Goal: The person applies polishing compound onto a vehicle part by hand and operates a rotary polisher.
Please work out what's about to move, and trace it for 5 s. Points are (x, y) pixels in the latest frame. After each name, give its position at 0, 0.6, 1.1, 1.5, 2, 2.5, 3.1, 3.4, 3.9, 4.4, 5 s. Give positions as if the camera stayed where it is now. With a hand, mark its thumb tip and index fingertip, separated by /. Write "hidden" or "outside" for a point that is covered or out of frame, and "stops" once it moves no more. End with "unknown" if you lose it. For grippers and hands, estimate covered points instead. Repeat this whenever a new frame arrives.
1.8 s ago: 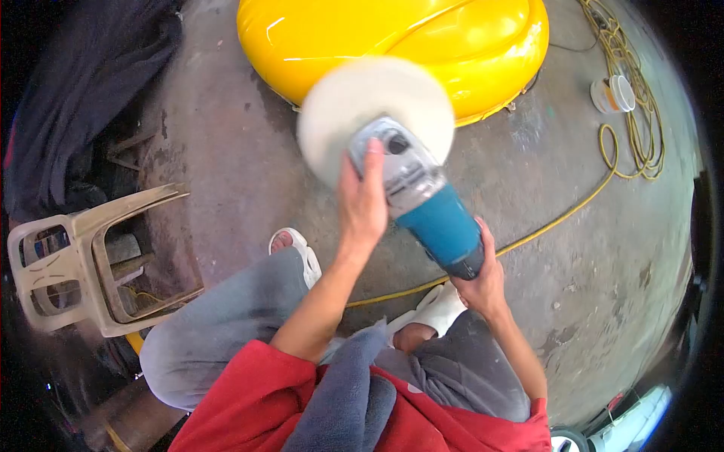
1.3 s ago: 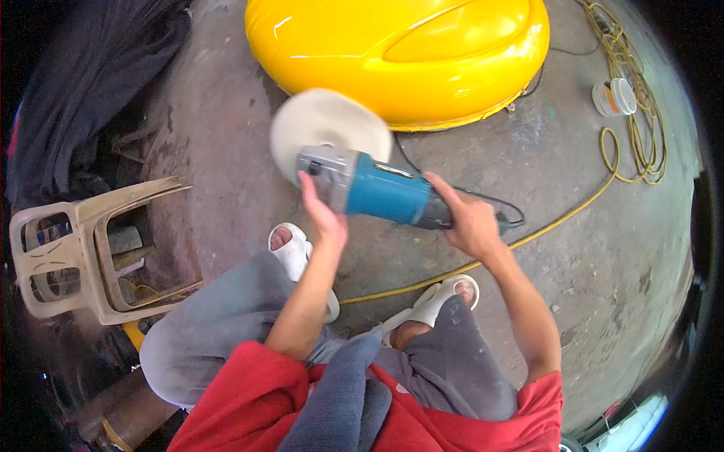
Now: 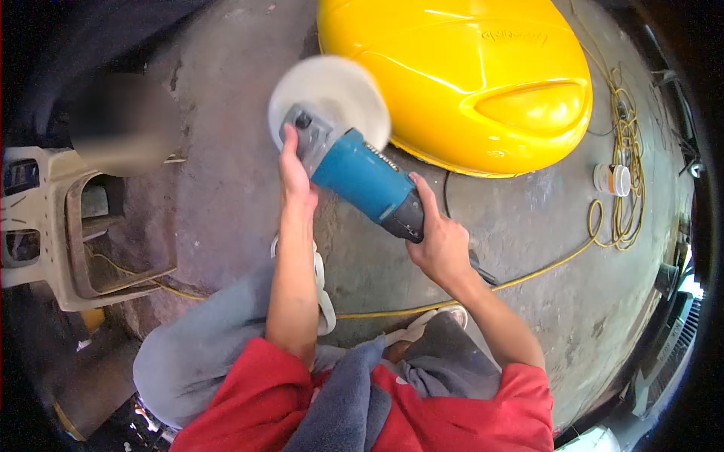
blue rotary polisher with wool pad: (337, 158) (387, 159) (361, 212) (605, 308) (541, 371) (551, 380) (572, 359) (548, 316) (529, 310) (438, 222) (98, 169)
round yellow spare tire cover: (455, 77) (455, 77) (455, 77) (455, 77) (455, 77) (455, 77) (454, 50) (451, 42) (453, 30) (463, 31) (463, 31)
left hand: (287, 124)/(314, 120) (355, 102)/(361, 106) (321, 147)/(313, 130) (594, 377)/(603, 348) (576, 115)/(566, 94) (560, 118)/(556, 93) (414, 160)/(415, 165) (398, 139)/(393, 143) (333, 62)/(331, 66) (343, 216)/(349, 219) (69, 211)/(124, 138)
right hand: (417, 240)/(417, 179) (410, 267)/(447, 215) (378, 310)/(426, 231) (551, 324)/(558, 292) (529, 391)/(533, 373) (536, 403)/(546, 378) (572, 395)/(567, 355) (549, 349)/(536, 317) (521, 347)/(524, 314) (398, 278)/(464, 223) (217, 283)/(183, 85)

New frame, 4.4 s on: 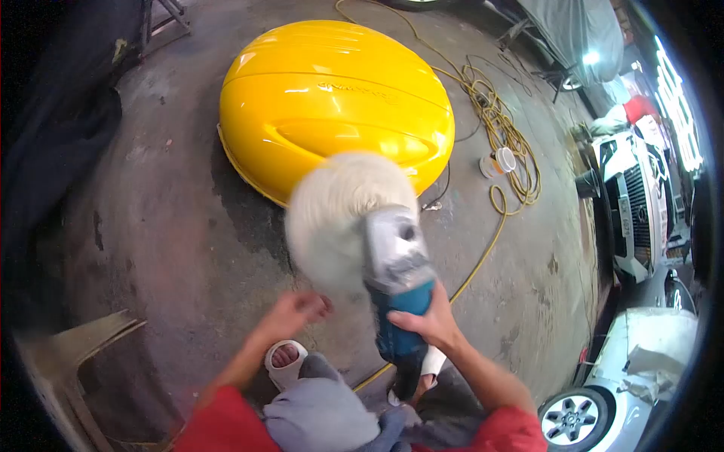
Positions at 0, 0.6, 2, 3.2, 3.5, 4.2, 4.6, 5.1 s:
blue rotary polisher with wool pad: (394, 273) (172, 329) (474, 276) (466, 275) (462, 278) (474, 257) (451, 264) (359, 275)
left hand: (323, 304)/(326, 305) (133, 376)/(145, 300) (475, 248)/(462, 248) (472, 244)/(457, 243) (470, 245)/(453, 247) (491, 226)/(463, 224) (443, 242)/(423, 224) (315, 273)/(313, 247)
right hand: (391, 317)/(407, 266) (303, 370)/(286, 255) (482, 333)/(485, 296) (469, 330)/(474, 295) (466, 331)/(469, 297) (470, 314)/(479, 276) (471, 317)/(481, 268) (464, 244)/(450, 212)

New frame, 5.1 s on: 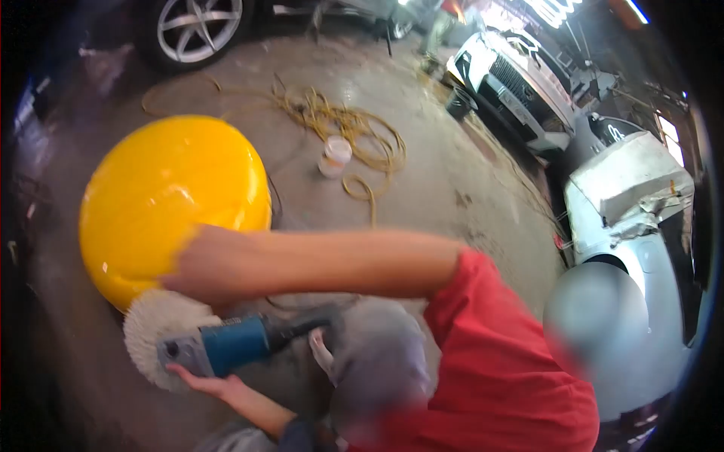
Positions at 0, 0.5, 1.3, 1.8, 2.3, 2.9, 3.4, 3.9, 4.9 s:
blue rotary polisher with wool pad: (209, 348) (209, 344) (208, 335) (228, 331) (234, 349) (231, 344) (230, 347) (218, 340) (228, 317)
left hand: (166, 364)/(174, 342) (165, 376)/(176, 352) (184, 366)/(180, 350) (314, 413)/(285, 404) (332, 387)/(316, 391) (305, 378)/(288, 367) (304, 394)/(290, 380) (278, 420)/(269, 396) (118, 389)/(125, 364)
right hand: (214, 302)/(189, 286) (113, 348)/(91, 333) (270, 369)/(220, 319) (275, 360)/(246, 339) (284, 371)/(243, 345) (276, 368)/(239, 340) (275, 369)/(239, 338) (263, 369)/(231, 336) (275, 345)/(248, 292)

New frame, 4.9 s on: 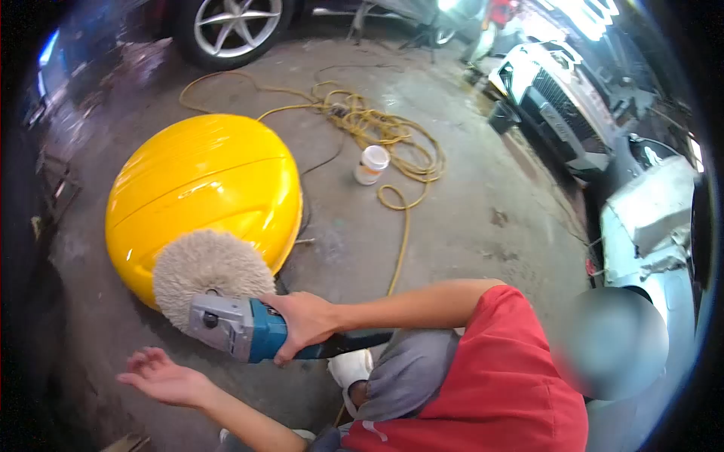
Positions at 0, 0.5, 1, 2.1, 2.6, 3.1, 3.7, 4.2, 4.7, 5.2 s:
blue rotary polisher with wool pad: (240, 323) (204, 329) (200, 359) (204, 356) (196, 373) (203, 382) (211, 347) (218, 353) (225, 356) (224, 358)
white tub of polishing compound: (371, 165) (371, 165) (371, 165) (371, 165) (371, 165) (370, 164) (433, 287) (435, 329) stops
left hand: (121, 377)/(132, 354) (172, 365)/(173, 325) (200, 350)/(183, 336) (191, 380)/(190, 354) (166, 396)/(161, 376) (179, 381)/(173, 383) (190, 356)/(162, 363) (192, 365)/(174, 367) (194, 368)/(175, 354) (176, 372)/(178, 349)
right hand: (284, 358)/(264, 300) (265, 369)/(222, 300) (291, 380)/(223, 331) (308, 360)/(246, 312) (385, 186)/(384, 174) (375, 165)/(377, 163) (439, 283)/(443, 280) (432, 335)/(442, 330) (430, 341)/(440, 327) (435, 329)/(446, 312)

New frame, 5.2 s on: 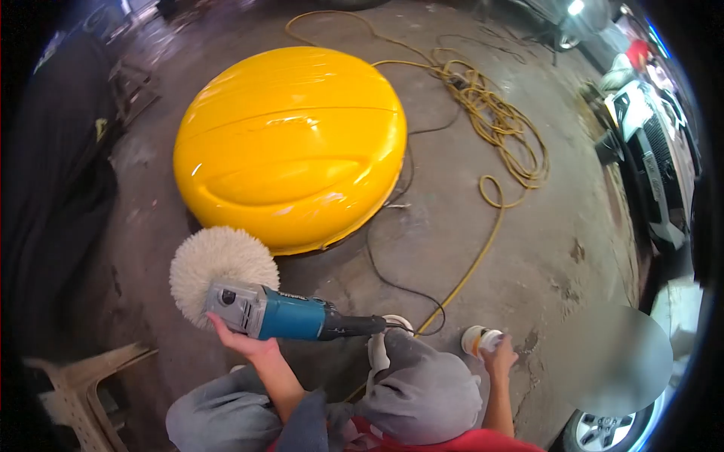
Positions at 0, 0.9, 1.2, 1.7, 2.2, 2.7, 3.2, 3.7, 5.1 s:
blue rotary polisher with wool pad: (265, 311) (256, 319) (260, 316) (259, 319) (256, 317) (259, 319) (257, 321) (268, 319) (381, 256)
white tub of polishing compound: (481, 342) hidden hidden hidden hidden (474, 326) stops
left hand: (205, 313)/(217, 287) (206, 324)/(214, 301) (205, 323)/(214, 301) (206, 322)/(217, 301) (206, 320)/(217, 299) (205, 319)/(217, 298) (205, 322)/(216, 303) (212, 324)/(225, 299) (338, 239)/(352, 233)
right hand: (484, 345)/(501, 333) (311, 272)/(296, 257) (311, 270)/(300, 257) (306, 288)/(289, 244) (295, 273)/(280, 241) (300, 271)/(296, 236) (299, 267)/(292, 226) (277, 240)/(267, 250) (416, 317)/(426, 275)

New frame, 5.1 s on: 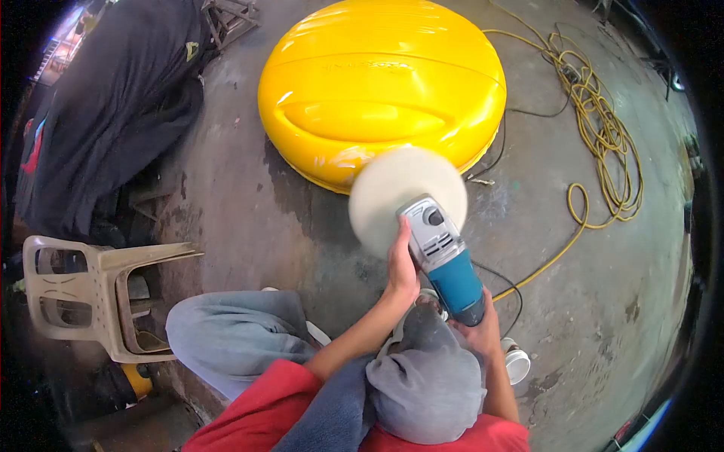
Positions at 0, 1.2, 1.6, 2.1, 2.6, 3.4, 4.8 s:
blue rotary polisher with wool pad: (438, 249) (436, 251) (370, 252) (355, 250) (442, 253) (403, 253) (426, 238)
left hand: (394, 219)/(415, 214) (380, 239)/(404, 228) (316, 247)/(334, 231) (298, 227)/(322, 216) (418, 217)/(426, 228) (368, 219)/(384, 220) (385, 205)/(403, 219)
right hand: (451, 323)/(478, 283) (483, 294)/(485, 254) (438, 280)/(429, 241) (409, 303)/(414, 259) (444, 334)/(467, 291) (440, 330)/(450, 289) (453, 334)/(478, 281)

